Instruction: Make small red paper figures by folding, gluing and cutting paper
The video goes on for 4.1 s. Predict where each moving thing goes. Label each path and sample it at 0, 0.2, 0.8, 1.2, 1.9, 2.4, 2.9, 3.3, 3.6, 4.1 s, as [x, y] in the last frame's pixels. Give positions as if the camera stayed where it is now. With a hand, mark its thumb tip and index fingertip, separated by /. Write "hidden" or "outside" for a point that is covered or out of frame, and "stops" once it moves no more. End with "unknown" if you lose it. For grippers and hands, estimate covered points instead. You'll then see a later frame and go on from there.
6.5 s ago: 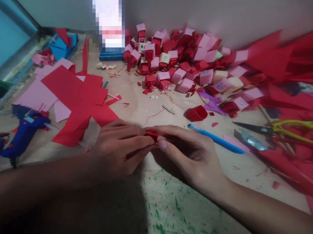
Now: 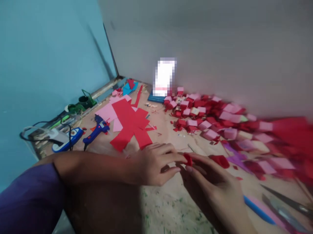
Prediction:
small red paper box: [188, 159] [189, 159] [186, 161] [187, 157] [184, 155] [183, 155] stops
red paper strip: hidden hidden hidden hidden hidden hidden [195, 169] [192, 177] [188, 181] [184, 182]
left hand: [179, 168]/[187, 162] [179, 168]/[187, 165] [183, 172]/[184, 175] [178, 177]/[179, 177] [136, 127]/[148, 124] [145, 125]/[143, 129] [185, 173]/[188, 176] [185, 173]/[184, 169] [185, 173]/[185, 169] [181, 171]/[182, 176]
right hand: [183, 164]/[185, 158] [187, 165]/[189, 159] [197, 173]/[192, 160] [195, 165]/[192, 158] [201, 168]/[192, 163] [198, 168]/[189, 167] [189, 180]/[188, 177] [191, 173]/[187, 184] [183, 180]/[185, 193] [180, 175]/[184, 194]

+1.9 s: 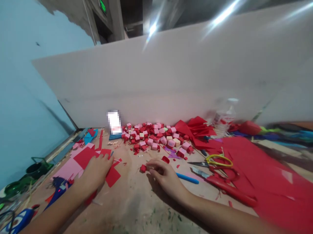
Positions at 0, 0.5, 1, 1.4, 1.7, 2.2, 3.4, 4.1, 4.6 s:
red paper strip: hidden hidden [146, 171] [146, 179] [145, 184] [145, 187] [143, 189] [137, 184] [142, 176]
left hand: [100, 166]/[111, 158] [107, 159]/[107, 164] [142, 179]/[144, 180] [142, 179]/[141, 177] [143, 179]/[142, 177] [141, 181]/[144, 184] [141, 180]/[144, 183] [131, 171]/[131, 177] [133, 171]/[132, 177]
right hand: [150, 170]/[145, 169] [148, 170]/[144, 173] [142, 180]/[144, 180] [142, 175]/[146, 187] [140, 184]/[146, 195] [140, 183]/[147, 197] [142, 180]/[144, 193] [142, 185]/[144, 197] [145, 170]/[146, 176]

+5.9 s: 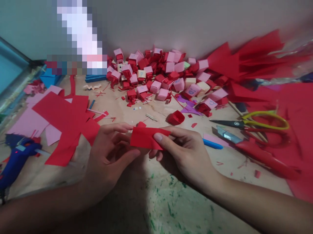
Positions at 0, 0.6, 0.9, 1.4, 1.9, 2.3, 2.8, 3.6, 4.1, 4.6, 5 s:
red paper strip: [149, 138] [148, 143] [146, 144] [145, 145] [144, 145] [144, 145] [145, 142] [144, 146] stops
left hand: [138, 149]/[131, 134] [135, 145]/[140, 145] [133, 143]/[137, 146] [133, 141]/[124, 136] [134, 142]/[141, 143] [136, 144]/[139, 146] [135, 142]/[133, 152] [135, 142]/[139, 139] stops
right hand: [151, 134]/[151, 141] [149, 139]/[146, 145] [138, 160]/[137, 145] [144, 148]/[135, 147] [139, 151]/[136, 152] [143, 148]/[141, 157] [142, 149]/[143, 159] [148, 141]/[137, 144] [142, 143]/[140, 151] [144, 142]/[144, 151] [146, 141]/[146, 151]

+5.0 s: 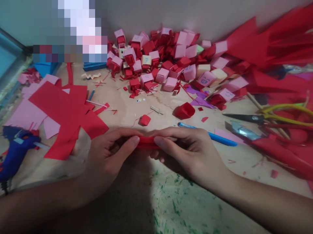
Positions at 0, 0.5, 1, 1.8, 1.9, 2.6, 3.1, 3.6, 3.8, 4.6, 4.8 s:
red paper strip: [147, 142] [149, 143] [147, 144] [149, 142] [149, 143] [148, 140] [148, 142] [149, 146] [149, 150] [150, 145] [149, 145]
left hand: [138, 136]/[144, 134] [141, 138]/[145, 137] [138, 136]/[143, 139] [140, 140]/[148, 137] [141, 140]/[148, 137] [142, 141]/[146, 136] [139, 140]/[144, 141] [142, 145]/[147, 148] [142, 146]/[147, 151] [147, 146]/[148, 148] [145, 144]/[147, 148]
right hand: [152, 137]/[151, 147] [152, 138]/[148, 148] [151, 136]/[154, 156] [153, 140]/[143, 143] [155, 140]/[143, 141] [152, 138]/[144, 143] [153, 139]/[149, 150] [151, 145]/[149, 156] [149, 150]/[145, 158] [145, 148]/[150, 159] [143, 153]/[147, 158]

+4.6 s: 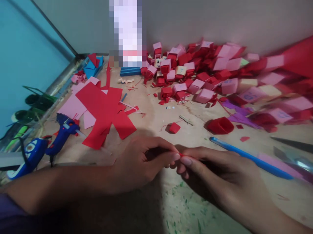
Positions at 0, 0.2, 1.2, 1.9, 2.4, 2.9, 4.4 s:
red paper strip: [181, 156] [181, 155] [183, 156] [185, 151] [183, 143] [170, 146] [169, 148]
bunch of overlapping red paper sheets: [105, 111] [105, 111] [105, 111] [105, 111] [105, 111] [117, 107] [148, 164]
left hand: [178, 156]/[178, 158] [177, 154]/[177, 158] [176, 152]/[179, 158] [176, 148]/[173, 148] [171, 137]/[165, 125] [128, 135]/[122, 110] [117, 143]/[123, 128]
right hand: [177, 158]/[179, 170] [176, 162]/[176, 168] [181, 155]/[174, 160] [180, 151]/[176, 155] [185, 150]/[181, 153] [176, 151]/[176, 162] [177, 155]/[175, 162]

